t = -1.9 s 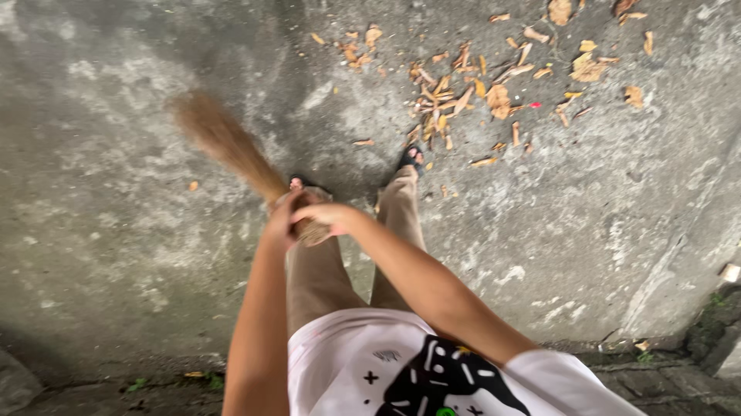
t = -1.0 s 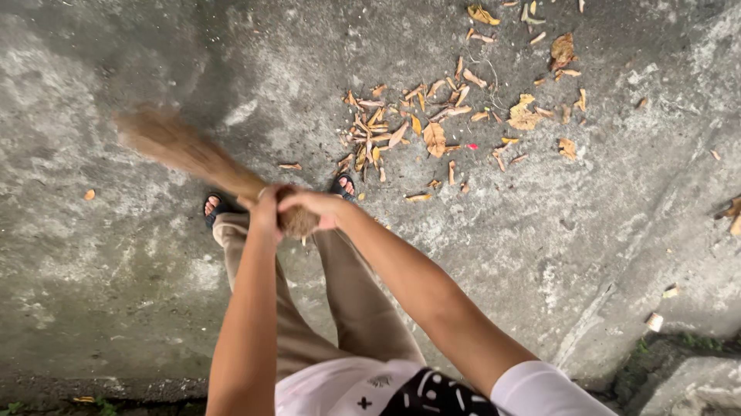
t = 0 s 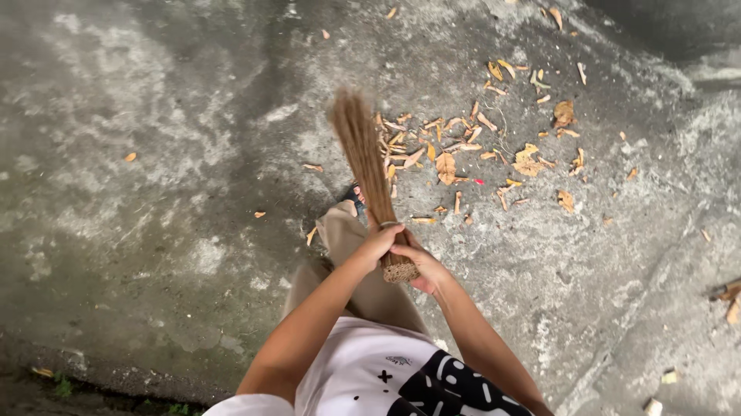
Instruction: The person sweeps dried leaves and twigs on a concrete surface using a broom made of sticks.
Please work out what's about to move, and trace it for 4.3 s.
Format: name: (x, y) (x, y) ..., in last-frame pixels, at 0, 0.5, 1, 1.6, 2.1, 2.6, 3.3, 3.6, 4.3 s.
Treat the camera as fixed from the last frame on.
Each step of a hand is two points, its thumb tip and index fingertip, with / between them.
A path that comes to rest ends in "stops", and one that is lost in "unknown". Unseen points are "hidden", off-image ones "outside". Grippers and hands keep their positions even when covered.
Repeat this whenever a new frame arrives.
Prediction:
stick broom: (369, 179) (264, 257) (314, 240) (390, 246) (454, 217) (372, 290) (492, 270) (377, 341) (564, 280)
left hand: (402, 222)/(366, 208) (318, 292)/(286, 284) (362, 262)/(366, 265) (440, 304)/(436, 296) (488, 260)/(481, 253) (423, 322)/(406, 317) (506, 328)/(485, 303) (417, 368)/(414, 362) (564, 320)/(550, 305)
right hand: (395, 245)/(394, 224) (316, 323)/(317, 291) (356, 284)/(350, 287) (442, 330)/(438, 304) (482, 281)/(477, 268) (440, 349)/(430, 325) (492, 355)/(504, 328) (428, 401)/(419, 371) (561, 348)/(569, 326)

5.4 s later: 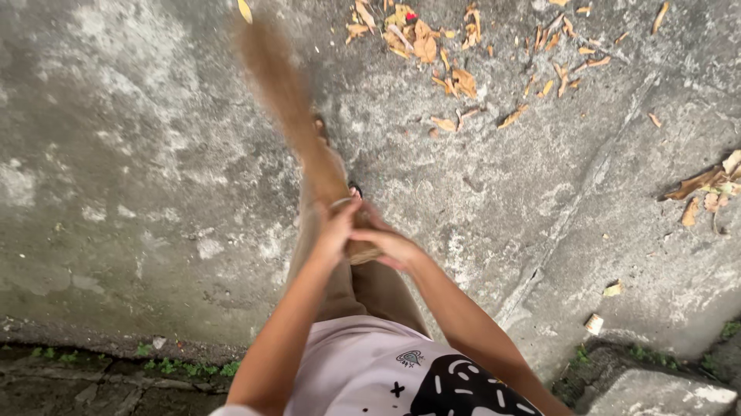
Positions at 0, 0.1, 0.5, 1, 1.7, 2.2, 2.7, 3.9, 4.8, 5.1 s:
stick broom: (304, 135) (243, 147) (267, 30) outside outside (246, 55) (492, 52) (441, 70) (572, 19) (540, 108)
left hand: (355, 201)/(351, 197) (314, 192)/(317, 191) (329, 84)/(334, 92) (366, 57)/(337, 49) outside (307, 108)/(291, 110) (496, 123)/(474, 112) (477, 147)/(464, 143) (516, 82)/(507, 63) (488, 148)/(480, 114)
right hand: (352, 234)/(362, 203) (311, 219)/(310, 195) (312, 81)/(312, 93) (337, 71)/(358, 65) outside (309, 117)/(306, 111) (478, 137)/(490, 128) (483, 172)/(480, 153) (507, 74)/(511, 85) (501, 138)/(492, 135)

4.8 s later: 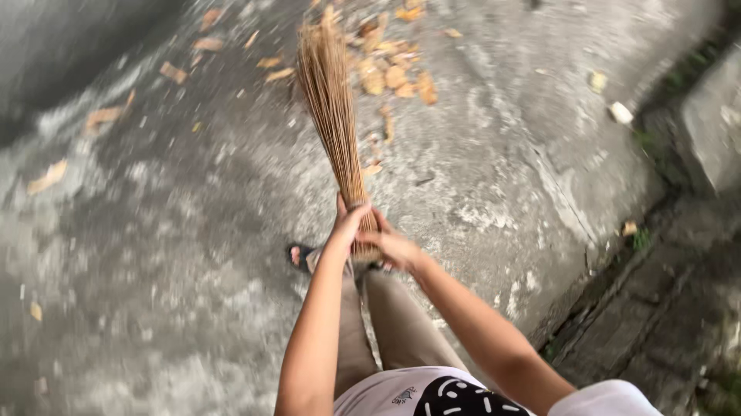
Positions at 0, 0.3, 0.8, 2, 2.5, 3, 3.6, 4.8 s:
stick broom: (340, 141) (396, 207) (410, 298) (23, 385) (28, 312) (75, 254) outside outside
left hand: (366, 205)/(346, 189) (405, 256)/(375, 231) (422, 334)/(401, 309) (110, 338)/(128, 327) (124, 337)/(103, 337) (168, 257)/(185, 256) (53, 342)/(46, 352) outside
right hand: (358, 235)/(366, 208) (404, 285)/(398, 263) (427, 377)/(416, 343) (80, 386)/(106, 369) (109, 393)/(129, 344) (136, 302)/(153, 293) (53, 384)/(70, 337) outside

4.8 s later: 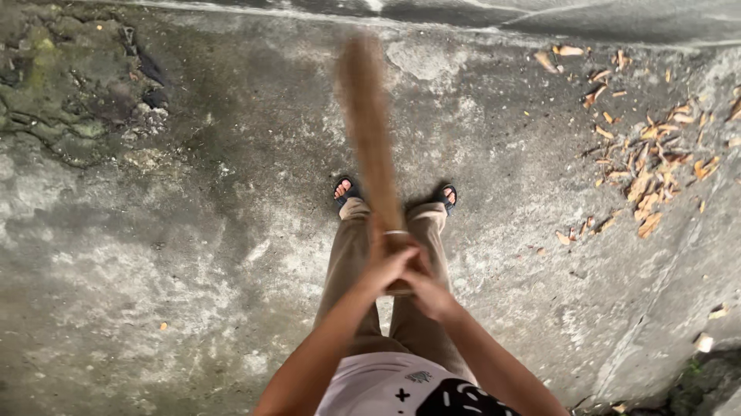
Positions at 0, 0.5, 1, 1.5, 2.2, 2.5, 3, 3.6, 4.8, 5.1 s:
stick broom: (375, 159) (376, 134) (628, 161) (479, 223) (555, 185) (673, 187) (617, 206) (676, 250) outside outside
left hand: (415, 245)/(375, 210) (425, 186)/(426, 178) (618, 223)/(592, 188) (524, 278)/(473, 257) (594, 238)/(592, 239) (660, 257)/(642, 245) (645, 262)/(633, 263) (711, 293)/(668, 269) outside outside
right hand: (396, 262)/(407, 239) (425, 197)/(417, 197) (602, 230)/(592, 219) (537, 314)/(519, 284) (582, 252)/(573, 247) (666, 277)/(651, 261) (632, 276)/(622, 275) (730, 329)/(708, 295) outside outside

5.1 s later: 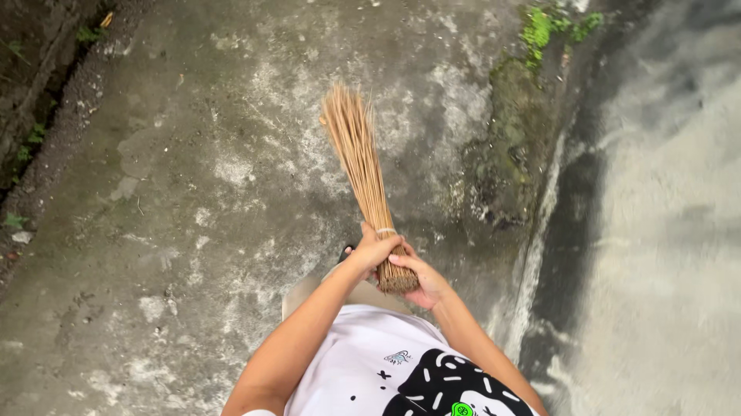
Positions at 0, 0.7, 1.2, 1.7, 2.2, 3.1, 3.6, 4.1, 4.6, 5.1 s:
stick broom: (367, 185) (329, 7) outside outside outside outside outside outside outside (325, 16)
left hand: (398, 237)/(375, 228) (365, 48)/(333, 60) outside outside outside outside outside outside outside (281, 25)/(289, 27)
right hand: (393, 257)/(389, 238) (355, 45)/(346, 52) outside outside outside outside outside outside outside (271, 6)/(280, 28)

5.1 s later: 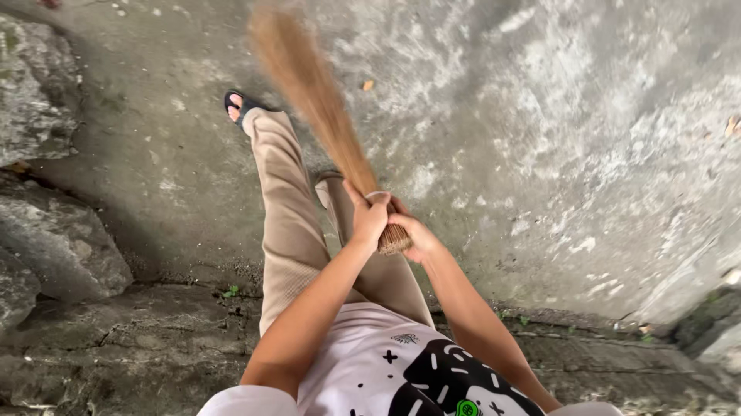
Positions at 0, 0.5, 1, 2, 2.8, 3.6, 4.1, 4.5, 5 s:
stick broom: (331, 129) (449, 144) (512, 98) outside outside (670, 14) (470, 133) (507, 126) (620, 136)
left hand: (392, 199)/(358, 179) (446, 209)/(429, 186) (485, 154)/(473, 143) (433, 85)/(395, 75) (571, 59)/(532, 54) (645, 78)/(621, 63) (528, 186)/(488, 180) (541, 170)/(540, 172) (649, 203)/(617, 192)
right hand: (389, 219)/(385, 197) (437, 232)/(446, 207) (480, 164)/(493, 153) (438, 111)/(427, 92) (587, 74)/(561, 68) (652, 89)/(629, 86) (519, 209)/(500, 204) (551, 183)/(532, 175) (652, 218)/(634, 199)

